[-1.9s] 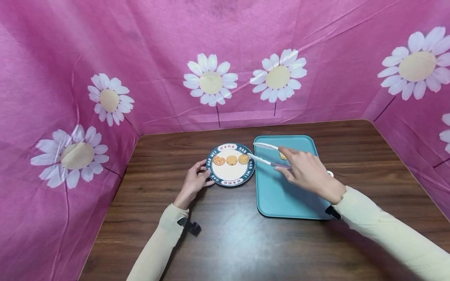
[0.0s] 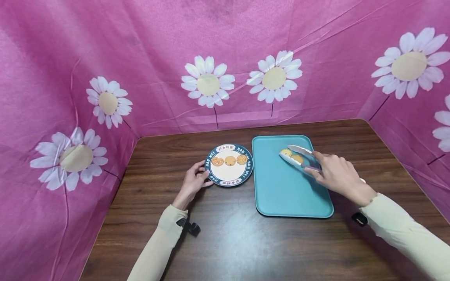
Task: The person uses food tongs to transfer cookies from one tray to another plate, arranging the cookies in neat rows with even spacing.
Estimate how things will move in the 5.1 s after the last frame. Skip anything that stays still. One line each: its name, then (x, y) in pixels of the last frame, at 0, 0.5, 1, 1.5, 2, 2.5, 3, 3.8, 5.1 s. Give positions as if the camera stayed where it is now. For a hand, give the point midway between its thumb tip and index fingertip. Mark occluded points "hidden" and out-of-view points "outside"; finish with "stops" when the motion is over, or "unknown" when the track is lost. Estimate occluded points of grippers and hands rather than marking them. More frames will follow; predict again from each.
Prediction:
white food tongs: (316, 164) (319, 165) (319, 165) (313, 165) (302, 167) (291, 170) (279, 172) (263, 176) (258, 177)
pale yellow cookie: (286, 154) (288, 152) (288, 152) (281, 152) (270, 156) (258, 160) (246, 164) (232, 171) (227, 173)
right hand: (315, 164) (318, 165) (318, 165) (311, 162) (301, 166) (288, 169) (275, 172) (259, 175) (254, 176)

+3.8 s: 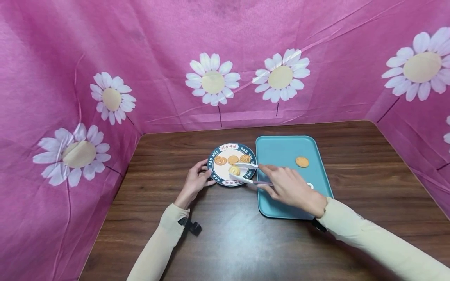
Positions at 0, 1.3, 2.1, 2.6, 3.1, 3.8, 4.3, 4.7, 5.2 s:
white food tongs: (267, 177) (262, 178) (277, 175) (292, 175) (308, 177) (321, 176) (331, 176) (337, 177) (340, 177)
right hand: (263, 176) (258, 177) (272, 175) (289, 176) (304, 177) (319, 175) (328, 175) (334, 175) (337, 177)

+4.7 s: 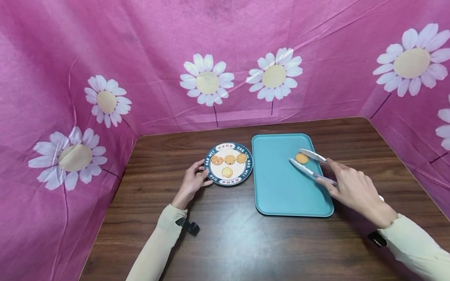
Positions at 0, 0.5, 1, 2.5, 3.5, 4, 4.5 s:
white food tongs: (331, 173) (335, 173) (335, 176) (318, 179) (293, 178) (284, 179) (277, 177)
round golden-brown cookie: (302, 158) (301, 158) (300, 160) (282, 163) (257, 167) (249, 169) (243, 170)
right hand: (328, 172) (331, 173) (330, 175) (314, 176) (288, 177) (280, 178) (271, 177)

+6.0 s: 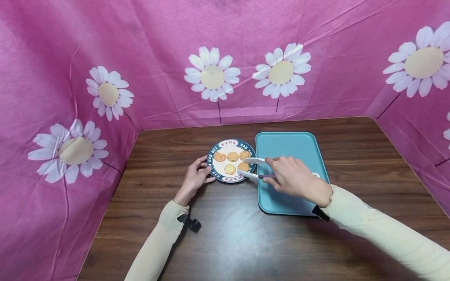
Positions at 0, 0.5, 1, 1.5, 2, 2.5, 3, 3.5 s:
white food tongs: (275, 171) (282, 167) (301, 164) (325, 161) (342, 160) (356, 162) stops
right hand: (272, 176) (276, 168) (299, 162) (326, 160) (347, 160) (363, 167) stops

